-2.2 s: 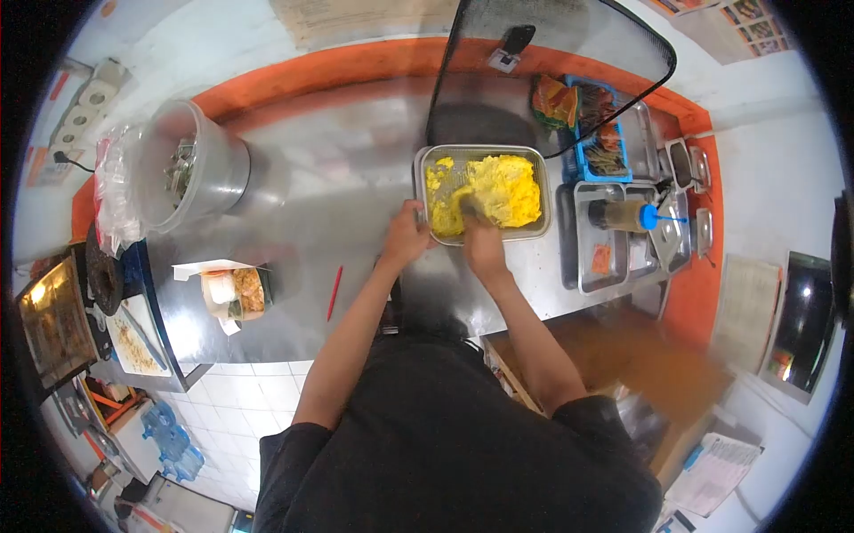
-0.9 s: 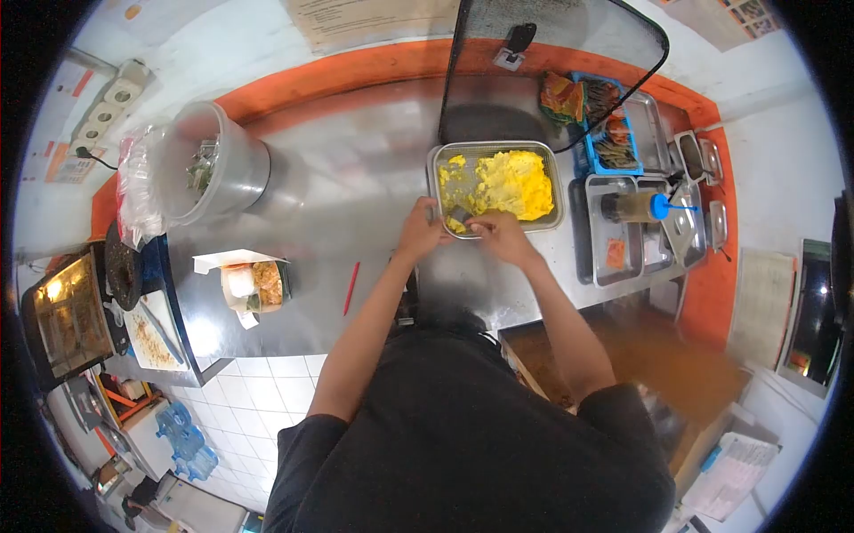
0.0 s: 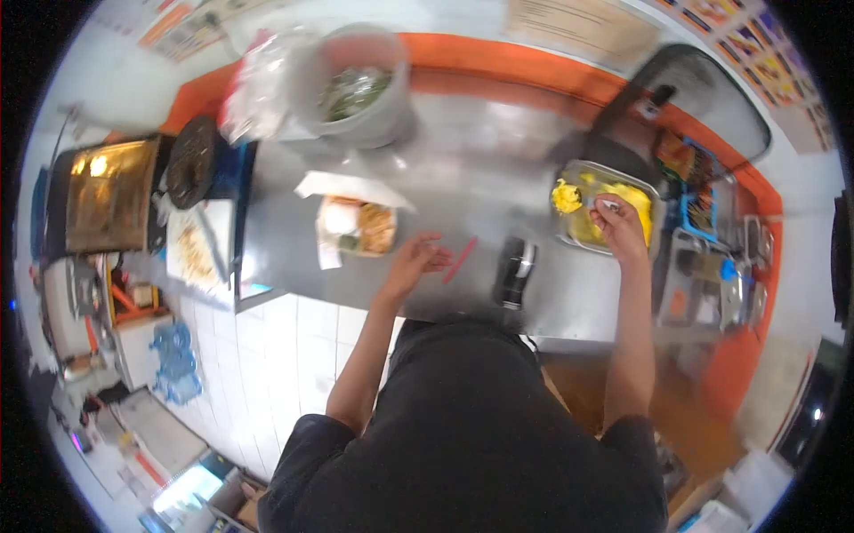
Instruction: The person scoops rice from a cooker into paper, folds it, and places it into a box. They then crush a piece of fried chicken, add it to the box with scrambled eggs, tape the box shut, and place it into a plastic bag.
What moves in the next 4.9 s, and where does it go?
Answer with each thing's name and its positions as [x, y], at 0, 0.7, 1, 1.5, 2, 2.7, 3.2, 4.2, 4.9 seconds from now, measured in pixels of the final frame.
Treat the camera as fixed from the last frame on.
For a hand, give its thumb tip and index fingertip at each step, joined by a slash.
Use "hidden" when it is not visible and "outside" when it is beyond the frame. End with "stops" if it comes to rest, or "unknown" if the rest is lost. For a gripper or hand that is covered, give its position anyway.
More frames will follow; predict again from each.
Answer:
metal serving spoon: [584, 201] [374, 217] [540, 201] [629, 238] [704, 277] hidden hidden hidden hidden
black mesh food cover: [687, 113] [687, 113] [687, 113] [687, 127] [667, 177] [598, 208] stops
red pen: [459, 260] [459, 260] [459, 260] [459, 260] [459, 260] [459, 260] [459, 260] [350, 280] [347, 281]
scoop of scrambled eggs: [566, 197] [378, 235] stops
left hand: [435, 247]/[441, 237] [276, 271]/[279, 260] [347, 180]/[353, 162] [718, 83]/[738, 49] [675, 256]/[703, 245] [385, 271]/[377, 259] [375, 274]/[379, 266] [335, 278]/[308, 244] [333, 283]/[305, 246]
right hand: [595, 205]/[591, 199] [389, 240]/[386, 228] [557, 225]/[558, 215] [631, 269]/[631, 263] [736, 326]/[726, 294] [626, 305]/[621, 299] [572, 321]/[571, 309] [333, 279]/[335, 274] [329, 278]/[329, 273]

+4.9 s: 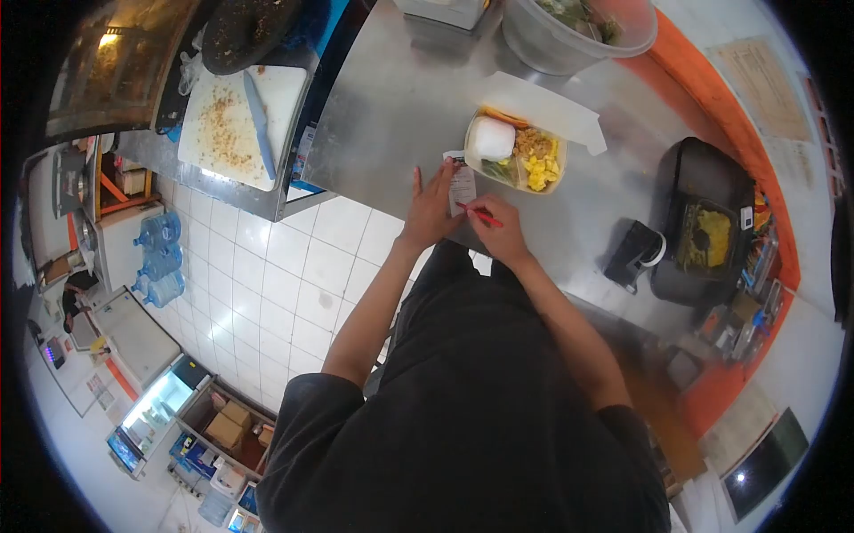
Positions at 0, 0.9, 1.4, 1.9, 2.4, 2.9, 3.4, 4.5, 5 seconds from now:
red takeaway food box: [515, 152] [524, 152] [521, 156] [517, 163] [517, 170] [515, 169] [524, 171] stops
red pen: [480, 216] [554, 182] [586, 168] stops
white paper receipt: [460, 184] [467, 207] stops
left hand: [465, 215]/[448, 159] [502, 137]/[491, 68] [511, 182]/[504, 134] [484, 192]/[490, 143] [486, 210]/[491, 153] [475, 197]/[499, 174] [513, 202]/[536, 172] [529, 214]/[548, 184] [521, 207]/[543, 172]
right hand: [475, 211]/[477, 205] [582, 165]/[601, 124] [548, 185]/[570, 156] [541, 201]/[570, 165] [543, 214]/[574, 171] [547, 217]/[550, 190] [553, 220]/[557, 199] [615, 300]/[614, 306] [518, 203]/[516, 211]

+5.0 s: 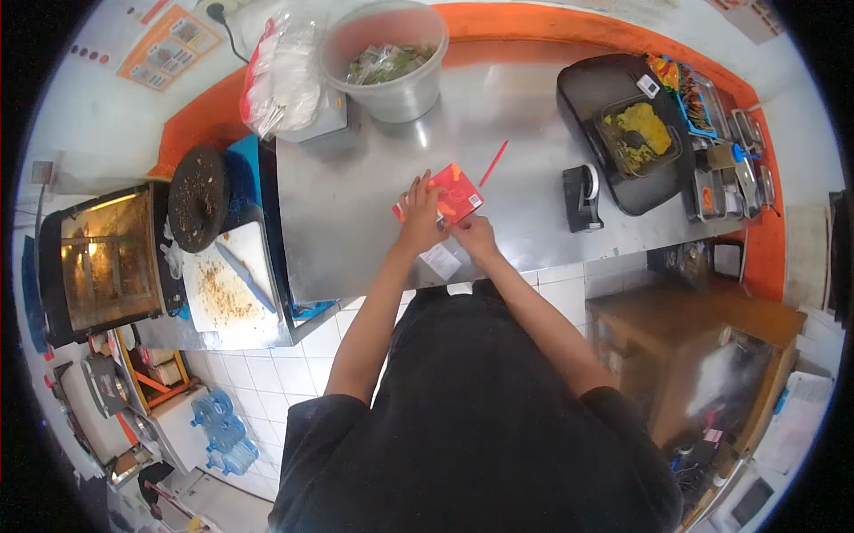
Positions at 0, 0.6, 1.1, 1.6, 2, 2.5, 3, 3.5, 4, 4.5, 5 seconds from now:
red takeaway food box: [439, 199] [437, 199] [468, 213] [524, 221] [535, 224] [532, 223] [526, 223] [528, 223] [530, 223] [526, 223] [521, 224]
white paper receipt: [440, 259] [447, 260] [529, 249] [525, 224] stops
left hand: [449, 228]/[443, 192] [444, 226]/[442, 188] [476, 241]/[477, 200] [528, 242]/[533, 216] [530, 246]/[532, 218] [528, 250]/[529, 220] [525, 248]/[526, 215] [525, 248]/[527, 214] [526, 248]/[526, 215] [525, 249]/[525, 214] [519, 249]/[520, 208]
right hand: [448, 226]/[451, 234] [447, 243]/[455, 243] [530, 256]/[530, 247] [564, 239]/[576, 232] [597, 216]/[592, 219] [596, 242]/[596, 245] [540, 226]/[545, 223] [597, 221]/[604, 218] [602, 237]/[595, 241] [554, 245]/[553, 245] [544, 243]/[556, 238]

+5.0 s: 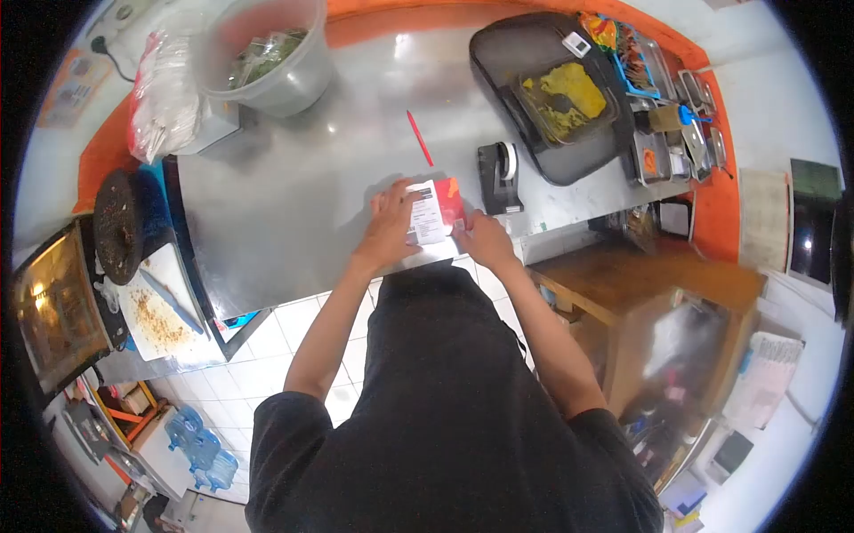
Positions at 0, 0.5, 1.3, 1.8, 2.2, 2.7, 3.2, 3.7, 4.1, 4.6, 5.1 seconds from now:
red takeaway food box: [424, 212] [527, 304] [634, 398] stops
white paper receipt: [426, 213] [518, 307] [630, 399] stops
clear plastic bag: hidden [666, 339] [666, 339] [659, 341] [662, 348] [676, 359] [694, 384] [637, 359] [638, 348] stops
clear plastic bag: hidden hidden hidden hidden [692, 378] [710, 387] [679, 390] [676, 434] [687, 431] [716, 366] [695, 225]
left hand: [422, 242]/[418, 197] [506, 338]/[531, 285] [666, 355]/[666, 357] [668, 347]/[668, 343] [690, 364]/[689, 362] [694, 373]/[694, 373] [732, 372]/[728, 374] [644, 382]/[649, 378] [662, 409]/[668, 400] [676, 347]/[682, 334] [669, 232]/[676, 221]
right hand: [452, 232]/[467, 222] [540, 311]/[523, 295] [628, 413]/[621, 410] [671, 381]/[672, 378] [655, 352]/[656, 344] [684, 373]/[678, 368] [659, 386]/[659, 383] [656, 428]/[657, 425] [662, 421]/[667, 416] [691, 374]/[693, 365] [735, 325]/[735, 328]

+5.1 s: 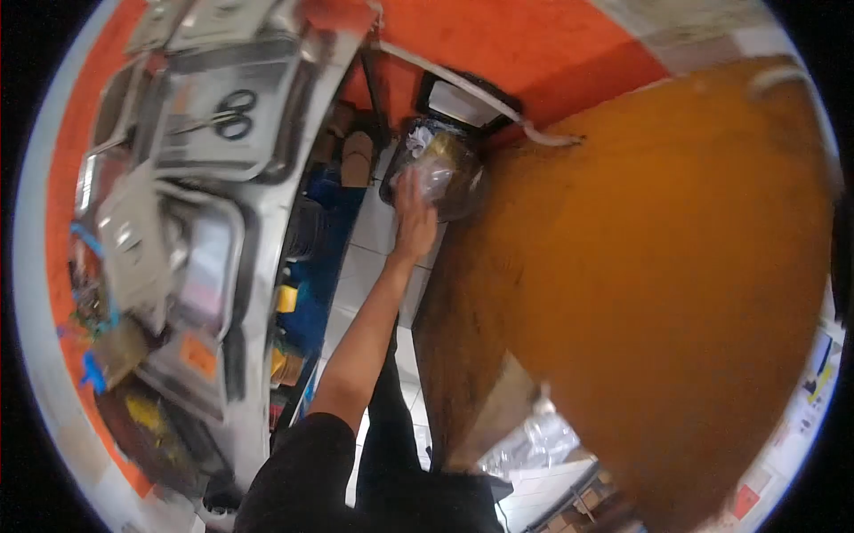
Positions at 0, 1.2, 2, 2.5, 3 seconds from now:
clear plastic bag: [531, 442] [531, 442] [533, 481] [553, 502] [575, 501]
clear plastic bag: [427, 176] [474, 264] hidden hidden hidden
left hand: [434, 212]/[420, 178] [454, 373]/[454, 366] outside/[547, 531] [566, 527]/[579, 517] [566, 527]/[581, 514]
right hand: [706, 453]/[723, 427] [680, 515]/[704, 497] [551, 511]/[545, 498] outside outside

